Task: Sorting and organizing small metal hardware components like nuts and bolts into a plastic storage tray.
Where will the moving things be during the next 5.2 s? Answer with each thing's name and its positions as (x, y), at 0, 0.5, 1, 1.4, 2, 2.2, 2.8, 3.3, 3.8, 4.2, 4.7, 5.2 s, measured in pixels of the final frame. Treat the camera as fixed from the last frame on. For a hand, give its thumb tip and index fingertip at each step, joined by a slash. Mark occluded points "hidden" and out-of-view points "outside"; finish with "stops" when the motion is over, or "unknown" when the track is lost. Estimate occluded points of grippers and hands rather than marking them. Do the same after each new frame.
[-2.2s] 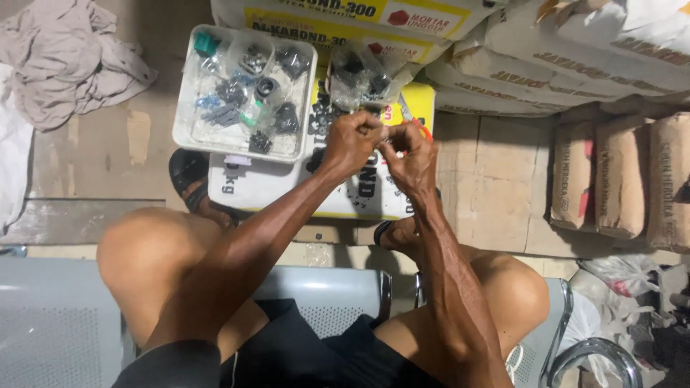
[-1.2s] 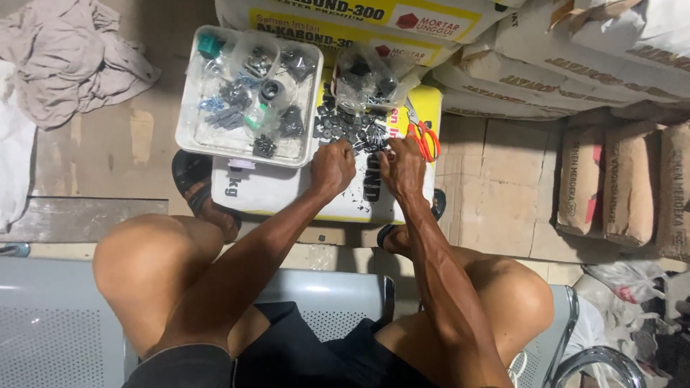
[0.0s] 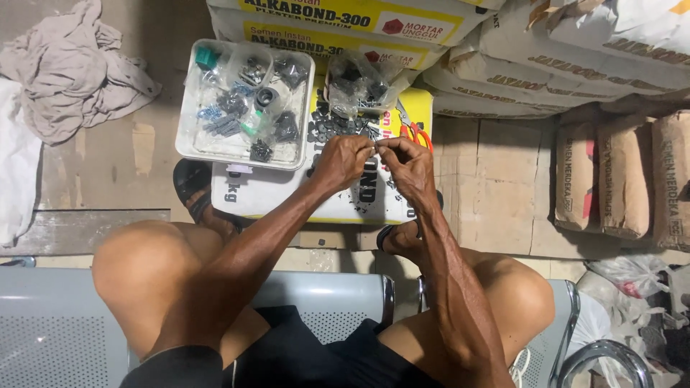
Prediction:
small metal screw with washer: (375, 144) (375, 168) hidden hidden hidden hidden hidden hidden hidden hidden hidden hidden
small metal screw with washer: hidden hidden hidden hidden (382, 146) (384, 138) (373, 142) (371, 160) hidden hidden hidden hidden
left hand: (365, 151)/(371, 151) (355, 145)/(362, 150) (343, 162)/(346, 159) (340, 162)/(342, 161) (364, 151)/(372, 150) (364, 143)/(367, 146) (370, 140)/(364, 134) (361, 149)/(359, 153) (343, 162)/(345, 165) (343, 167)/(343, 169) (347, 166)/(347, 170) (354, 162)/(357, 159)
right hand: (380, 149)/(378, 144) (378, 172)/(385, 167) (404, 184)/(401, 182) (372, 164)/(375, 152) (386, 150)/(387, 141) (389, 143)/(388, 135) (379, 147)/(382, 144) (373, 168)/(378, 160) (394, 185)/(393, 177) (394, 162)/(393, 154) (383, 155)/(378, 153) (387, 155)/(384, 154)

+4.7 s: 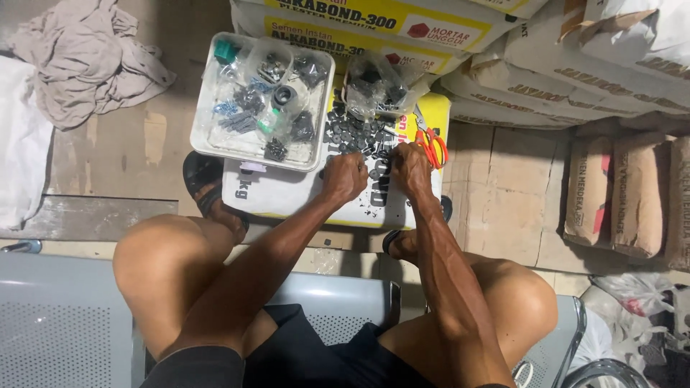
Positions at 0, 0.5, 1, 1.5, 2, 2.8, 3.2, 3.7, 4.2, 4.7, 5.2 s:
small metal screw with washer: hidden (400, 156) (394, 152) (388, 153) (389, 168) hidden hidden hidden hidden hidden hidden
small metal screw with washer: hidden hidden hidden hidden hidden hidden hidden (424, 146) (393, 152) (413, 187) hidden
left hand: (360, 169)/(360, 172) (369, 166)/(371, 162) (377, 150)/(382, 155) (384, 154)/(383, 147) (384, 163)/(381, 164) (355, 160)/(355, 164) (366, 162)/(368, 161) (417, 144)/(419, 140) (386, 143)/(387, 147) (366, 159)/(367, 165) (361, 170)/(362, 173)
right hand: (398, 159)/(392, 156) (402, 160)/(399, 159) (396, 157)/(396, 149) (393, 160)/(396, 156) (389, 176)/(391, 173) (415, 196)/(415, 192) (390, 162)/(388, 162) (430, 144)/(426, 141) (394, 162)/(395, 150) (414, 184)/(415, 184) (416, 187)/(410, 183)

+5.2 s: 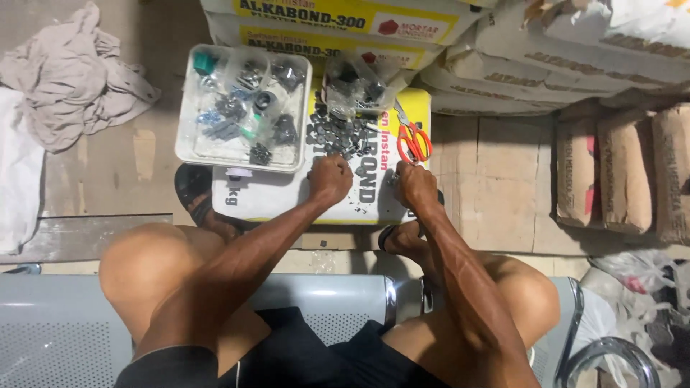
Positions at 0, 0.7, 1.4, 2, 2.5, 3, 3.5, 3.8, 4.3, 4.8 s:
small metal screw with washer: hidden hidden (370, 139) (374, 126) (374, 151) (377, 145) (374, 173) hidden hidden hidden
left hand: (346, 169)/(348, 172) (349, 168)/(352, 169) (369, 138)/(366, 133) (361, 141)/(366, 143) (365, 148)/(371, 158) (372, 139)/(370, 138) (361, 166)/(361, 170) (339, 166)/(340, 171) (344, 167)/(344, 173) (362, 145)/(372, 140)
right hand: (401, 181)/(396, 178) (376, 144)/(372, 142) (381, 142)/(373, 133) (385, 126)/(382, 125) (376, 156)/(377, 149) (377, 151)/(379, 141) (380, 177)/(380, 174) (384, 176)/(384, 170) (371, 150)/(368, 152) (381, 148)/(379, 143)

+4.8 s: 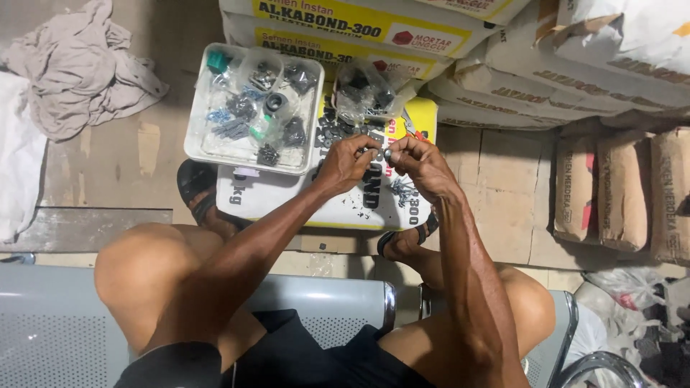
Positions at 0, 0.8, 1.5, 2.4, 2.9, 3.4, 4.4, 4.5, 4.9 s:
small metal screw with washer: hidden hidden hidden hidden (376, 160) (386, 162) (372, 170) (374, 176) hidden
left hand: (372, 153)/(381, 148) (366, 162)/(370, 168) (375, 155)/(377, 158) (346, 167)/(345, 174) (361, 159)/(368, 145) (369, 161)/(374, 166) (363, 163)/(365, 165) (355, 160)/(357, 165) (336, 162)/(338, 166)
right hand: (390, 156)/(389, 151) (384, 163)/(388, 156) (380, 163)/(386, 156) (379, 171)/(382, 163) (377, 162)/(377, 163) (387, 162)/(386, 163) (374, 177)/(375, 173) (375, 182)/(377, 178) (384, 175)/(383, 170)

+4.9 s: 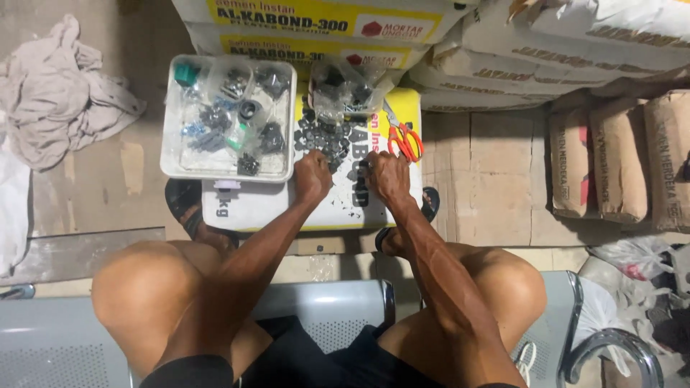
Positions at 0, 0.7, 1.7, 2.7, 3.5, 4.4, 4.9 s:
small metal screw with washer: hidden hidden hidden hidden hidden (377, 163) (350, 164)
left hand: (321, 161)/(324, 165) (338, 159)/(343, 152) (359, 161)/(360, 163) (349, 148)/(350, 151) (327, 179)/(330, 178) (332, 184)/(332, 191) (335, 147)/(336, 145)
right hand: (371, 169)/(369, 165) (361, 159)/(361, 155) (376, 166)/(378, 159) (370, 169)/(372, 162) (395, 176)/(388, 171) (381, 162)/(373, 157) (354, 165)/(349, 157)

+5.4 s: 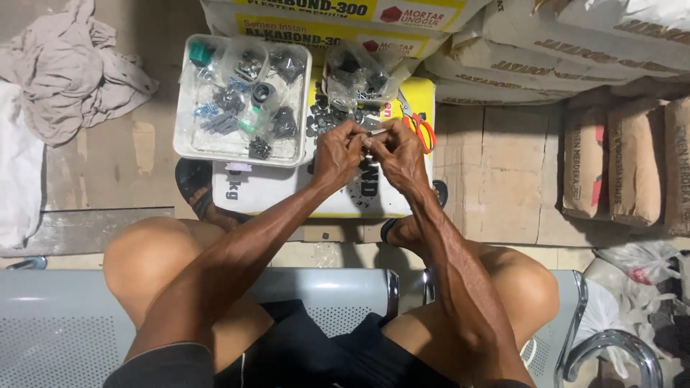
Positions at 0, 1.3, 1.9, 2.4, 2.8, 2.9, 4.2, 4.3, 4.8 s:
left hand: (357, 136)/(366, 134) (340, 160)/(341, 166) (348, 132)/(349, 127) (358, 139)/(362, 135) (356, 149)/(359, 139) (352, 161)/(353, 159) (346, 131)/(346, 123) (345, 127)/(342, 116) (351, 130)/(353, 123)
right hand: (365, 141)/(371, 128) (384, 148)/(379, 149) (370, 151)/(365, 142) (367, 144)/(363, 136) (377, 145)/(379, 142) (380, 151)/(379, 148) (375, 145)/(370, 134) stops

